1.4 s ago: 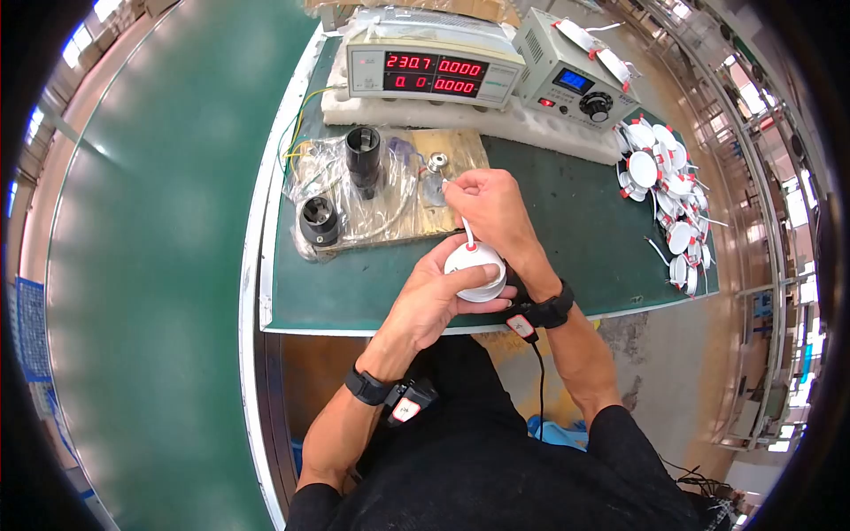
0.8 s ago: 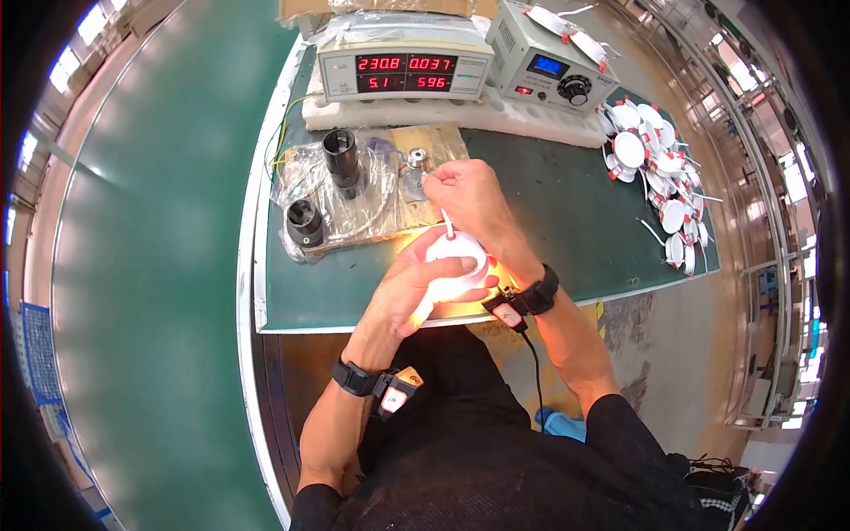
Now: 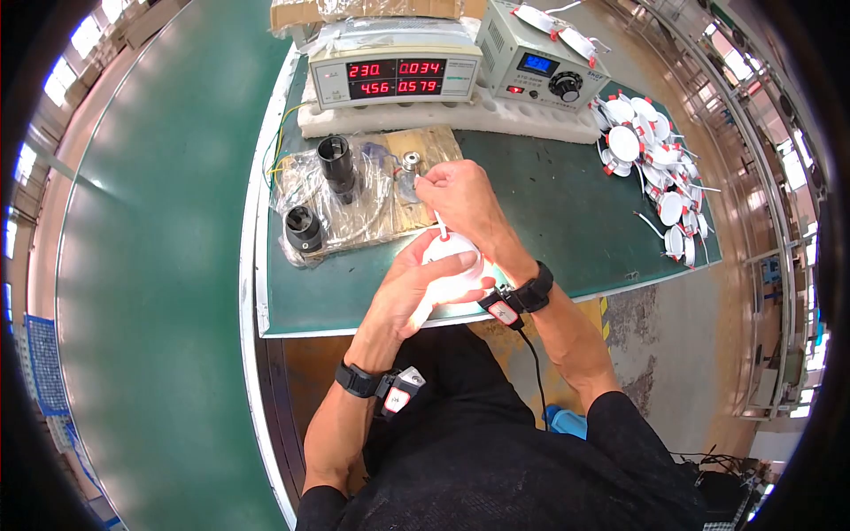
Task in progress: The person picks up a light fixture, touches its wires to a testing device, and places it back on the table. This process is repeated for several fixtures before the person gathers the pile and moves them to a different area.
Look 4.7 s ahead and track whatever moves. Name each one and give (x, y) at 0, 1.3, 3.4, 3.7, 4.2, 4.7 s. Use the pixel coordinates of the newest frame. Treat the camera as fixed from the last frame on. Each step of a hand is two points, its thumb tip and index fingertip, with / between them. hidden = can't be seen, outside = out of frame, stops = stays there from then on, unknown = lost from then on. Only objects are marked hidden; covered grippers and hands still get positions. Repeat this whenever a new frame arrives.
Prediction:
white round downlight with red clips: (452, 263) (448, 262) hidden hidden hidden (241, 529)
white round downlight with red clips: hidden hidden hidden hidden (664, 216) (541, 324)
white round downlight with red clips: (673, 242) (673, 242) hidden (631, 219) (626, 227) (622, 226)

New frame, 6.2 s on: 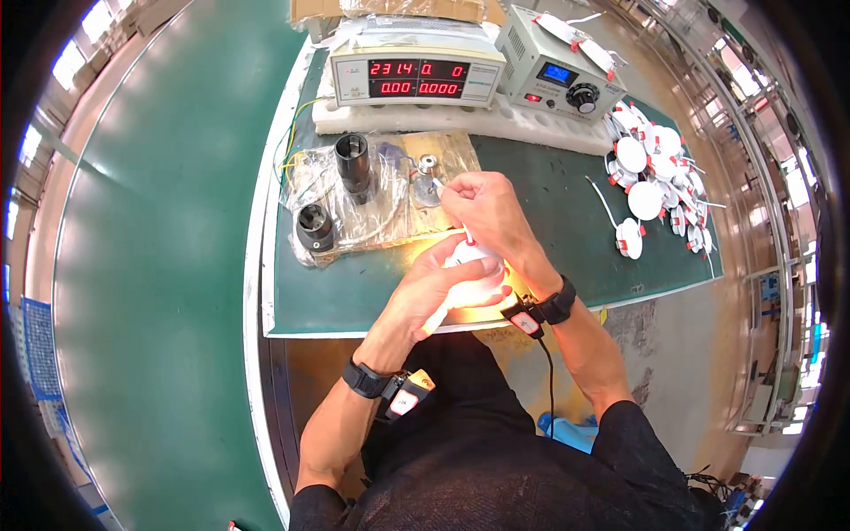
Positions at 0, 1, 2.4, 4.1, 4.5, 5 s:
white round downlight with red clips: (475, 269) (470, 269) (468, 269) hidden outside outside
white round downlight with red clips: (630, 239) (630, 239) (630, 239) (617, 242) (541, 370) (526, 356)
left hand: (490, 263)/(495, 240) (490, 259)/(495, 243) (489, 264)/(495, 250) (198, 514)/(185, 520) (507, 300)/(490, 284) (472, 274)/(470, 285)
right hand: (446, 195)/(448, 206) (444, 193)/(448, 208) (443, 193)/(448, 208) (593, 215)/(595, 211) (512, 331)/(506, 321) (495, 277)/(485, 288)

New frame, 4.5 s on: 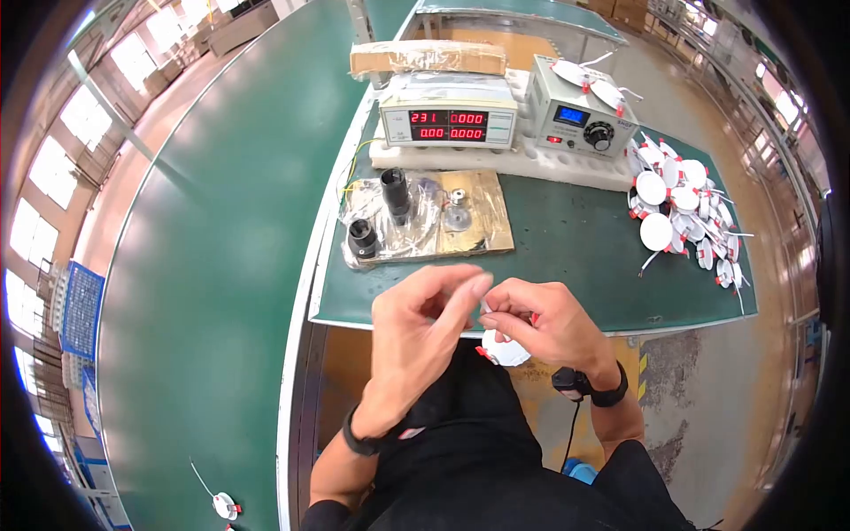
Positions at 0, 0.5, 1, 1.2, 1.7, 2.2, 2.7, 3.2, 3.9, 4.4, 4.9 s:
white round downlight with red clips: (506, 346) (495, 334) (490, 288) (487, 281) (485, 275) (486, 274) (490, 275) (487, 275) (484, 277) (405, 308) hidden
white round downlight with red clips: (656, 231) (656, 231) (656, 231) (656, 231) (656, 231) (656, 231) (656, 231) (656, 231) (656, 231) (656, 231) (612, 268)
left hand: (479, 283)/(472, 275) (466, 272)/(469, 285) (501, 282)/(509, 274) (494, 272)/(504, 264) (489, 268)/(505, 259) (492, 268)/(504, 256) (500, 265)/(510, 256) (496, 274)/(506, 259) (491, 270)/(503, 258) (380, 290)/(397, 284) unknown
right hand: (492, 319)/(490, 312) (483, 275)/(476, 284) (473, 226)/(478, 240) (469, 221)/(476, 236) (468, 219)/(477, 232) (468, 219)/(476, 231) (472, 221)/(479, 232) (469, 220)/(474, 228) (467, 219)/(474, 228) (561, 197)/(567, 205) unknown

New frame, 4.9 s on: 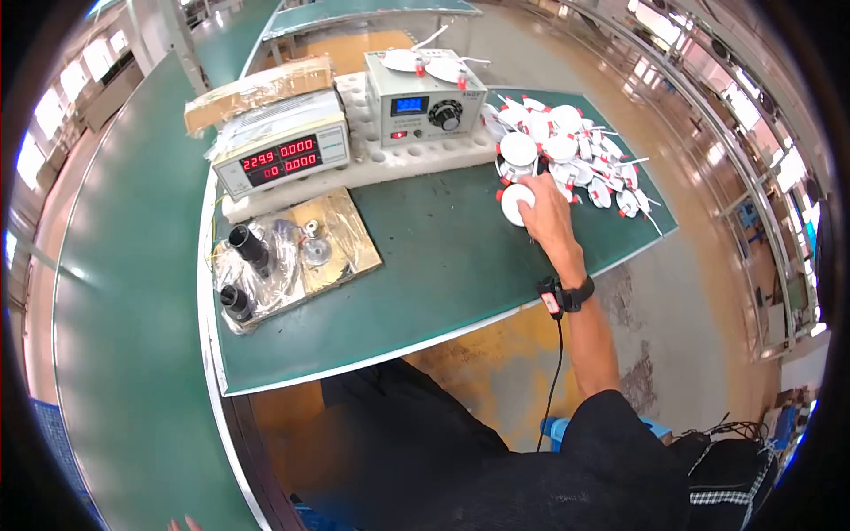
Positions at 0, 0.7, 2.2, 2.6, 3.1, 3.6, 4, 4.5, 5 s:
white round downlight with red clips: (493, 244) (397, 357) (359, 310) (349, 310) (349, 314) (343, 315) (341, 314) stops

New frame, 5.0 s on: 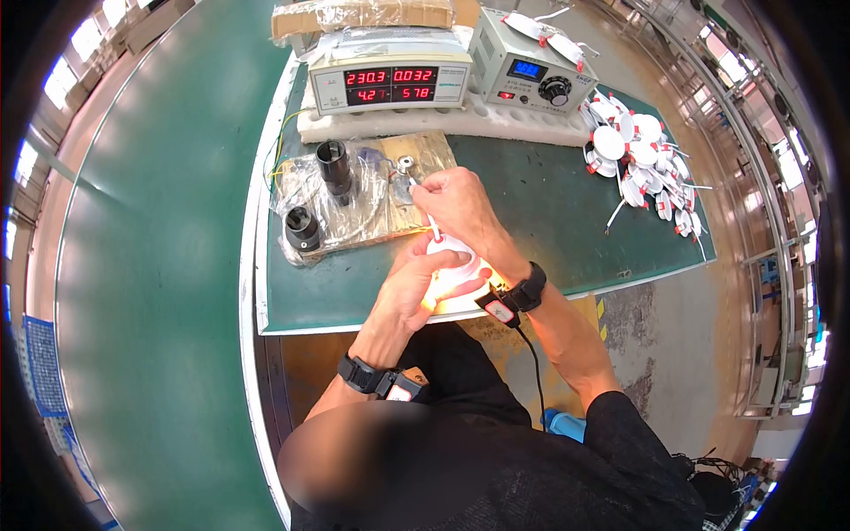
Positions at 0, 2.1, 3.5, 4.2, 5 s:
white round downlight with red clips: (452, 263) hidden outside stops
white round downlight with red clips: (608, 142) (626, 161) (475, 354) (454, 282) (449, 256)
left hand: (465, 255)/(465, 236) (182, 472)/(157, 459) (403, 251)/(414, 250) (473, 278)/(468, 256) (467, 251)/(469, 231)
right hand: (418, 192)/(425, 211) (614, 175)/(615, 172) (441, 301)/(434, 301) (429, 202)/(428, 222) (424, 189)/(437, 207)

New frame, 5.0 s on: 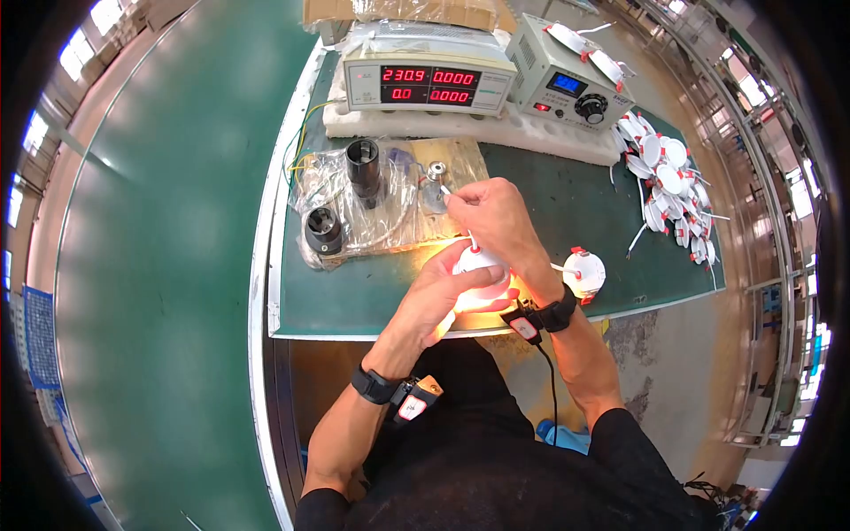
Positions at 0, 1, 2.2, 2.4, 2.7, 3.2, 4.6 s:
white round downlight with red clips: (481, 276) (483, 274) (480, 277) (482, 277) (403, 320) outside hidden
white round downlight with red clips: (583, 273) (583, 273) (583, 273) (583, 273) (583, 273) (584, 288) (498, 313)
left hand: (499, 271)/(500, 248) (494, 263)/(493, 244) (495, 270)/(496, 248) (489, 254)/(495, 246) (382, 289)/(397, 281) (217, 518)/(198, 515) (516, 317)/(509, 281)
right hand: (457, 200)/(467, 220) (452, 201)/(463, 222) (449, 202)/(460, 224) (451, 201)/(461, 224) (503, 225)/(510, 218) (561, 235)/(550, 229) (468, 230)/(465, 243)

